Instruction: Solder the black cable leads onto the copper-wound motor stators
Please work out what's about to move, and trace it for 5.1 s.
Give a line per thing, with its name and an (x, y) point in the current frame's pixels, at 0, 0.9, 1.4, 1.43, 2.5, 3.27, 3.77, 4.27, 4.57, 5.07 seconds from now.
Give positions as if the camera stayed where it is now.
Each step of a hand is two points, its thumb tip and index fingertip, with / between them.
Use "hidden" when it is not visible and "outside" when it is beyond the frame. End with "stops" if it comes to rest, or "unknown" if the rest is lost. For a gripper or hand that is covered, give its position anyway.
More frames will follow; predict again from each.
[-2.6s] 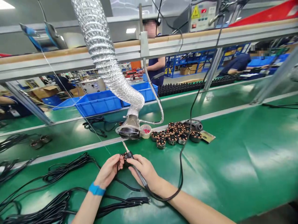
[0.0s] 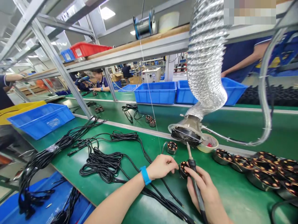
copper-wound motor stator: (185, 169) (191, 171) (189, 171) (189, 170) (189, 172) (187, 172) (186, 172) (187, 170) stops
thin solder wire: (150, 96) (146, 95) (147, 94) (147, 94) (151, 96) (150, 97) (157, 91) (160, 94) (150, 105) (146, 99)
left hand: (178, 165)/(179, 169) (187, 182)/(181, 181) (180, 171)/(182, 180) (181, 171)/(183, 179) (184, 171)/(182, 177) (181, 177)/(178, 186) (170, 151)/(185, 156) (171, 159)/(212, 162) (193, 202)/(193, 203) (179, 201)/(177, 197)

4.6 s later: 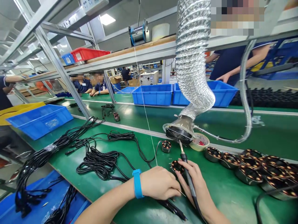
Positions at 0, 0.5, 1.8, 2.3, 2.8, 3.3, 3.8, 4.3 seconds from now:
soldering iron: (188, 176) (188, 175) (190, 176) (189, 176) (189, 175) (187, 173) (209, 186) (209, 185)
thin solder wire: (144, 106) (141, 101) (143, 101) (144, 102) (142, 99) stops
left hand: (181, 195)/(182, 196) (170, 196)/(169, 193) (173, 166)/(172, 170) (171, 166)/(169, 167) (175, 173)/(169, 176) (171, 163)/(166, 165) (169, 160)/(165, 163) (169, 160)/(165, 163)
right hand: (179, 173)/(179, 162) (178, 172)/(177, 162) (178, 167)/(180, 160) (176, 169)/(180, 161) (179, 171)/(179, 163) (182, 170)/(177, 160) (192, 172)/(185, 171) (192, 171)/(185, 171)

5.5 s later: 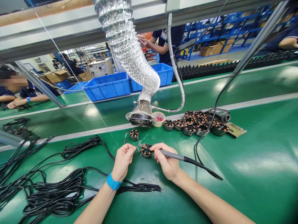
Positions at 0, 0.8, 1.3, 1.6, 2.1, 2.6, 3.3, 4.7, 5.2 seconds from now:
soldering iron: (168, 154) (163, 153) (144, 148) (145, 149) (147, 150) (149, 149) (169, 162) (170, 155) (170, 156)
copper-wound motor stator: (147, 151) (147, 151) (140, 150) (140, 151) (141, 151) (146, 151) stops
right hand: (156, 149)/(151, 151) (152, 148)/(147, 148) (141, 148)/(133, 141) (142, 149)/(134, 142) (142, 149)/(136, 144) (144, 148)/(139, 141) (158, 151)/(150, 160) (161, 144)/(153, 153) (161, 145)/(153, 153)

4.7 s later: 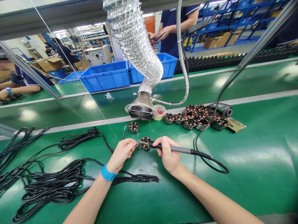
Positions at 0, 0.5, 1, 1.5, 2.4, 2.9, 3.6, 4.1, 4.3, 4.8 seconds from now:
soldering iron: (171, 148) (171, 149) (157, 150) (144, 145) (148, 149) (153, 148) (159, 150) (170, 158) (170, 157) (174, 151)
copper-wound motor stator: (146, 144) (146, 144) (145, 145) (139, 141) (141, 145) (144, 144) stops
thin solder wire: (79, 78) (79, 78) (79, 77) (84, 81) (84, 82) (83, 82) (83, 81) (80, 77) stops
left hand: (138, 141)/(135, 147) (138, 141)/(135, 147) (138, 141)/(135, 147) (137, 141)/(136, 144) (139, 148)/(138, 150) (139, 143)/(137, 149) stops
right hand: (163, 137)/(154, 146) (163, 138)/(153, 145) (148, 144)/(143, 142) (138, 142)/(132, 135) (143, 146)/(137, 142) (145, 146)/(142, 139) (150, 144)/(148, 139) (156, 149)/(152, 154) (155, 148)/(151, 153) (161, 144)/(156, 147)

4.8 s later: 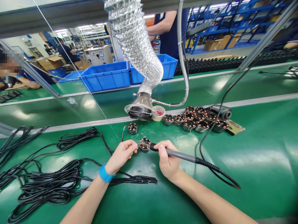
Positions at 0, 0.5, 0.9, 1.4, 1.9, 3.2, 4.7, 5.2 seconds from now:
soldering iron: (173, 153) (173, 154) (173, 154) (175, 155) (175, 155) (176, 160) (171, 139) (175, 152)
copper-wound motor stator: (133, 128) (133, 128) (133, 128) (133, 128) (133, 128) (133, 128) (119, 101) (110, 102)
copper-wound motor stator: (145, 145) (145, 145) (145, 145) (145, 145) (145, 145) (145, 145) (122, 105) (112, 105)
bundled black cable: (77, 138) (77, 138) (77, 138) (77, 138) (77, 138) (77, 138) (77, 138) (65, 127)
thin solder wire: (81, 78) (82, 78) (83, 80) (86, 78) (87, 79) (67, 81) (56, 51) (56, 51)
left hand: (139, 143)/(137, 151) (139, 143)/(137, 151) (138, 144)/(137, 151) (140, 148)/(136, 148) (139, 143)/(135, 148) (121, 123)/(128, 124) (123, 95)/(121, 94) unknown
right hand: (160, 146)/(155, 149) (160, 147)/(154, 149) (160, 147)/(154, 150) (161, 147)/(156, 149) (161, 147)/(155, 150) (165, 148)/(162, 145) (168, 143)/(165, 137) (168, 149)/(167, 141)

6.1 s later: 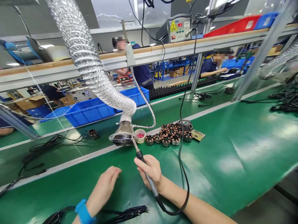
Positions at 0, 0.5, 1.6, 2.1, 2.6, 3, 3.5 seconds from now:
soldering iron: (146, 171) (152, 150) (152, 152) (144, 180) (136, 180) (135, 182) (137, 177)
copper-wound motor stator: (149, 140) (149, 140) (147, 148) (133, 179) (131, 181) (129, 180) (128, 176)
thin solder wire: (54, 113) (48, 127) (46, 140) (51, 131) (58, 122) (96, 160) (64, 123)
left hand: (118, 170)/(121, 174) (115, 178)/(118, 180) (109, 175)/(113, 177) (121, 177)/(124, 180) (125, 171)/(122, 181) (124, 169)/(124, 178) (123, 168)/(125, 174)
right hand: (140, 166)/(135, 160) (151, 151)/(145, 153) (148, 152)/(144, 150) (137, 182)/(134, 177) (131, 187)/(130, 178) (131, 188)/(128, 181) (132, 180)/(128, 179)

